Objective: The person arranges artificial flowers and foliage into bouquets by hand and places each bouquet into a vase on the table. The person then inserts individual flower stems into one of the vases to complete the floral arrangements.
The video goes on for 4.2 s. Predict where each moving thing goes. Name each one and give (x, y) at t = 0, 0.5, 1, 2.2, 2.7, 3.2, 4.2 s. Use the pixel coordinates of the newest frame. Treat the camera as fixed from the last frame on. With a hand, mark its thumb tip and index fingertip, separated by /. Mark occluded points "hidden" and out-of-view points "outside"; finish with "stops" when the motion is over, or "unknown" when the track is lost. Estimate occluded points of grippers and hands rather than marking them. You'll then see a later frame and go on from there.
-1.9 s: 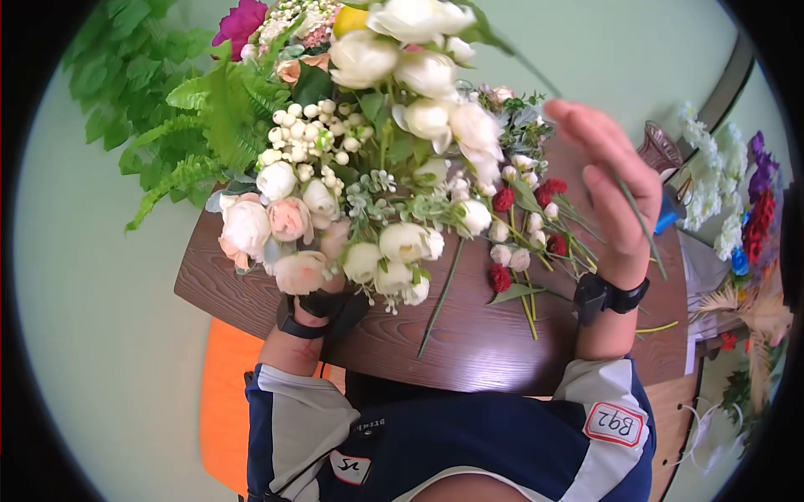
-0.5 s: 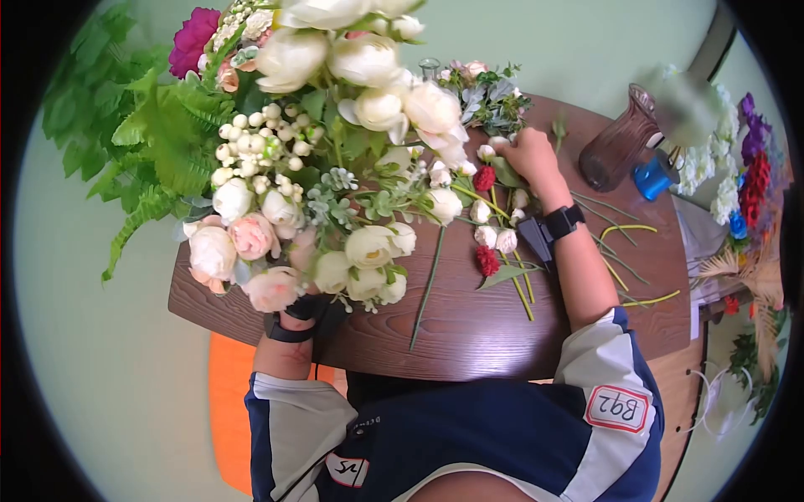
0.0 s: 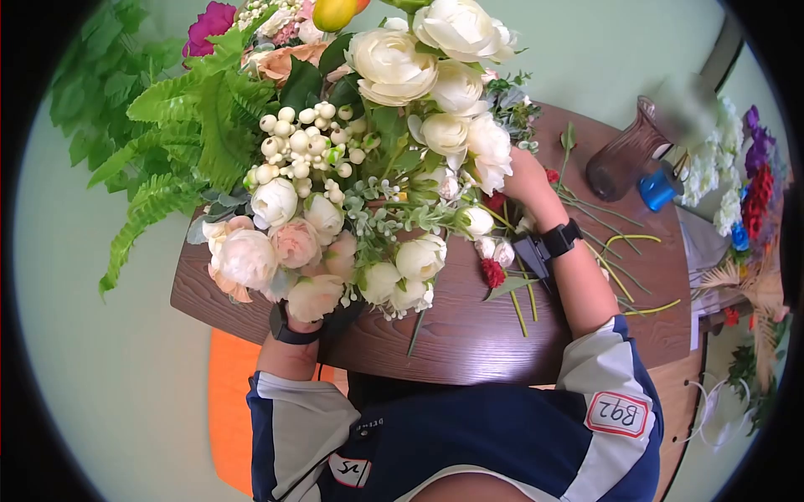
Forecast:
white and peach bouquet with ferns: (333, 163) (342, 162) (349, 161) (354, 192) (346, 177) (353, 159) (368, 169)
pale pink peony stem: (564, 154) (698, 154) (660, 208) (598, 204) (589, 313) (576, 250) (579, 183)
left hand: (287, 239)/(337, 227) (287, 243)/(338, 229) (304, 233)/(322, 214) (313, 237)/(339, 230) (310, 242)/(337, 224) (335, 235)/(340, 205) (305, 247)/(348, 253)
right hand: (487, 177)/(498, 158) (741, 185)/(749, 172) (721, 237)/(733, 200) (600, 206)/(640, 129) (451, 216)/(503, 119) (448, 224)/(433, 219) (443, 179)/(446, 180)

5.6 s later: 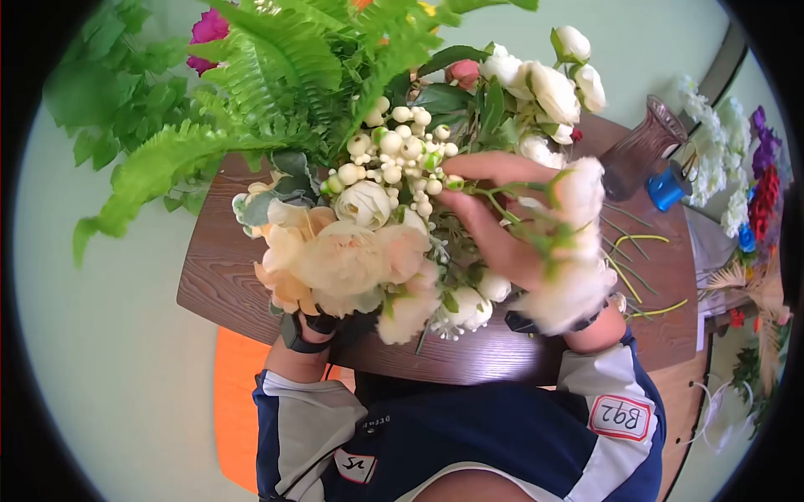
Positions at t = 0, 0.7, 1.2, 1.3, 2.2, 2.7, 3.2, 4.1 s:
white and peach bouquet with ferns: (377, 169) (367, 155) (366, 156) (375, 157) outside outside (613, 43) (625, 59)
purple glass vase: (641, 151) (641, 151) (641, 151) (641, 151) (643, 153) (638, 165) (640, 171) (646, 177)
pale pink peony stem: (546, 232) (476, 217) (422, 226) (385, 229) hidden hidden hidden hidden
left hand: (341, 263)/(344, 265) (346, 240)/(354, 230) (329, 249)/(341, 226) (336, 231)/(349, 207) (613, 68)/(596, 57) (714, 45)/(703, 54) (614, 98)/(621, 77) (585, 105)/(576, 94)
right hand: (456, 194)/(450, 176) (554, 183)/(539, 157) (514, 204)/(512, 182) (620, 171)/(629, 151) (646, 134)/(663, 125) (635, 149)/(650, 134) (635, 153)/(648, 129) (650, 127)/(660, 102)

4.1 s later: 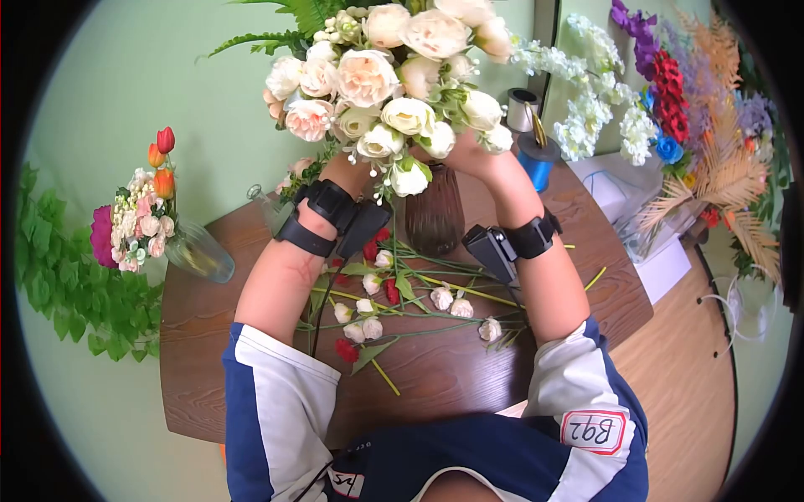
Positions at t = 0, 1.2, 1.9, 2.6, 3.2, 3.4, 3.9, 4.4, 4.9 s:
white and peach bouquet with ferns: (383, 82) (409, 129) (416, 110) (405, 124) stops
purple glass vase: (432, 203) (432, 203) (426, 215) (418, 213) stops
red carnation stem: (361, 349) (361, 349) (361, 349) (361, 349) (361, 349) (339, 345) (339, 344) (333, 330) (369, 229)
single white flower on dark leafy stem: (313, 312) (313, 312) (313, 312) (313, 312) (313, 312) (308, 309) (311, 296) (279, 268) (252, 258)
white bud spray with light green stem: (277, 280) (277, 280) (277, 280) (277, 280) (277, 280) (277, 280) (275, 262) (269, 262) (258, 273)
yellow carnation stem: hidden hidden hidden hidden (284, 303) (284, 303) (279, 269) (271, 286) (260, 294)
left hand: (370, 157)/(366, 147) (378, 221)/(384, 197) (397, 228)/(382, 199) (316, 316)/(307, 322) (312, 338)/(298, 345) (308, 332)/(301, 340) (305, 307)/(306, 310) (276, 301)/(272, 289) (261, 299)/(254, 285)
right hand: (409, 148)/(411, 109) (442, 186)/(444, 155) (423, 250)/(442, 242) (367, 361)/(376, 345) (358, 357)/(375, 349) (356, 356)/(375, 349) (355, 355)/(368, 342) (367, 336)/(368, 333) (387, 252)/(395, 249)

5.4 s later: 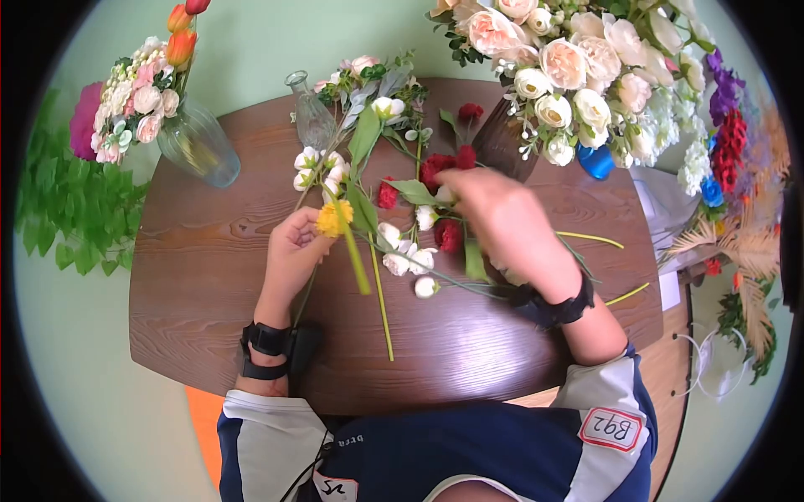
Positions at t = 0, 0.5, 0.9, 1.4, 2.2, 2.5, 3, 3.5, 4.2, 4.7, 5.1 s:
pale pink peony stem: (404, 257) (426, 267) (574, 173) (747, 190) (749, 155) (770, 207) (748, 126) (693, 25) (689, 25) (714, 36) (693, 27)
single white flower on dark leafy stem: (345, 188) (307, 179) (338, 186) (337, 177) stops
white bud spray with light green stem: (324, 186) (307, 184) (312, 179) stops
yellow carnation stem: (348, 226) (324, 214) (353, 235) stops
left hand: (334, 232)/(330, 219) (306, 213)/(298, 199) (330, 231)/(330, 215) (322, 207)/(318, 192) (606, 78)/(615, 31) (592, 79)/(611, 37) (576, 111)/(600, 58) (406, 170)/(412, 106) (317, 238)/(305, 248) (314, 248)/(300, 251) (313, 247)/(299, 251)
right hand: (469, 205)/(454, 179) (446, 248)/(439, 242) (569, 206)/(576, 188) (760, 190)/(763, 182) (733, 156)/(735, 144) (763, 190)/(762, 174) (749, 121)/(742, 108) (676, 23)/(665, 18) (665, 11)/(660, 9) (695, 22)/(688, 20) (658, 18)/(654, 15)

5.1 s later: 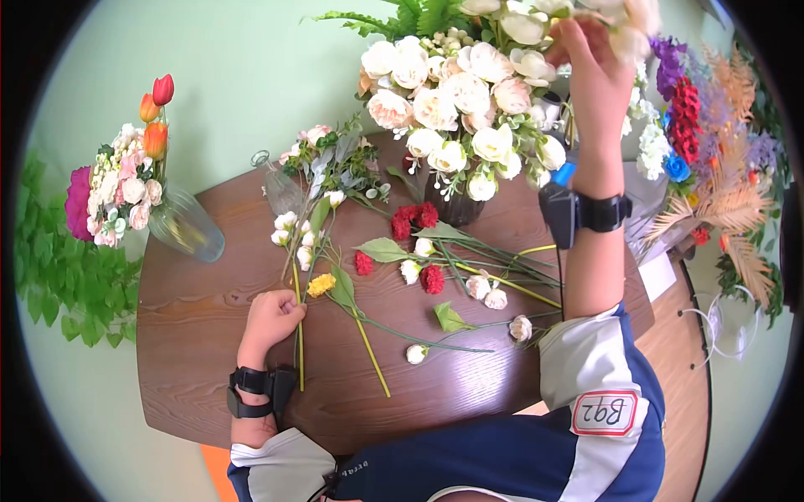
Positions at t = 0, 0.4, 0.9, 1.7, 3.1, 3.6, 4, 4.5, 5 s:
pale pink peony stem: (603, 23) (639, 88) (642, 80) (635, 6) (624, 57) (613, 71) (608, 80) (584, 65) (568, 112)
right hand: (567, 27)/(564, 25) (556, 86)/(545, 86) (524, 100)/(524, 103) (534, 74)/(530, 66) (523, 95)/(526, 94) (511, 114)/(522, 107) (526, 107)/(532, 101) (523, 105)/(529, 97) (513, 119)/(529, 100)

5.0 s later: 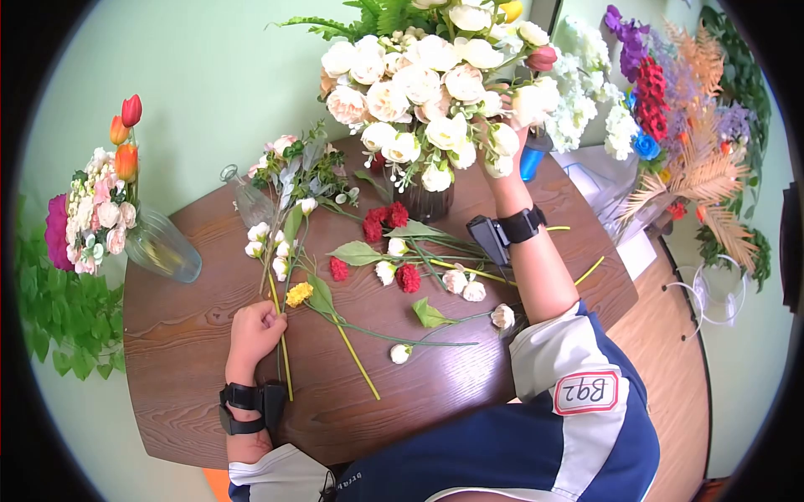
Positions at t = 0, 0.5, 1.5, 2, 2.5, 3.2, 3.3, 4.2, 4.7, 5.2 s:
white and peach bouquet with ferns: (425, 85) (425, 85) (425, 85) (425, 85) (449, 84) stops
purple glass vase: (423, 201) (423, 201) (417, 194) (414, 190) (424, 193) (426, 183) stops
pale pink peony stem: (528, 100) (511, 80) (518, 86) (518, 86) (530, 83) stops
red carnation stem: (379, 176) (379, 176) (379, 176) (379, 176) (379, 176) (379, 176) (379, 176) (379, 176) (387, 182) (325, 170)
single white flower on dark leafy stem: (286, 251) (286, 251) (280, 251) (278, 255) (279, 255) (229, 232) (225, 230) (317, 240) (312, 256) (318, 249)
white bud spray with light green stem: (265, 257) (265, 257) (267, 254) (270, 255) (270, 255) (239, 218) (232, 217) (331, 229) (296, 241) (297, 238)
left hand: (282, 319)/(270, 325) (282, 318)/(271, 325) (277, 315)/(268, 322) (275, 314)/(267, 322) (277, 314)/(268, 322) (249, 311)/(251, 321) (249, 314)/(250, 325) (272, 301)/(274, 296) (271, 302)/(266, 300) (276, 308)/(273, 280)
right hand: (473, 113)/(488, 92) (476, 104)/(486, 81) (422, 220)/(400, 203) (407, 215)/(411, 194) (416, 174)/(413, 164) (410, 240)/(403, 210) (408, 244)/(399, 211) (415, 230)/(431, 226) (417, 238)/(426, 241) (440, 210)/(443, 206)

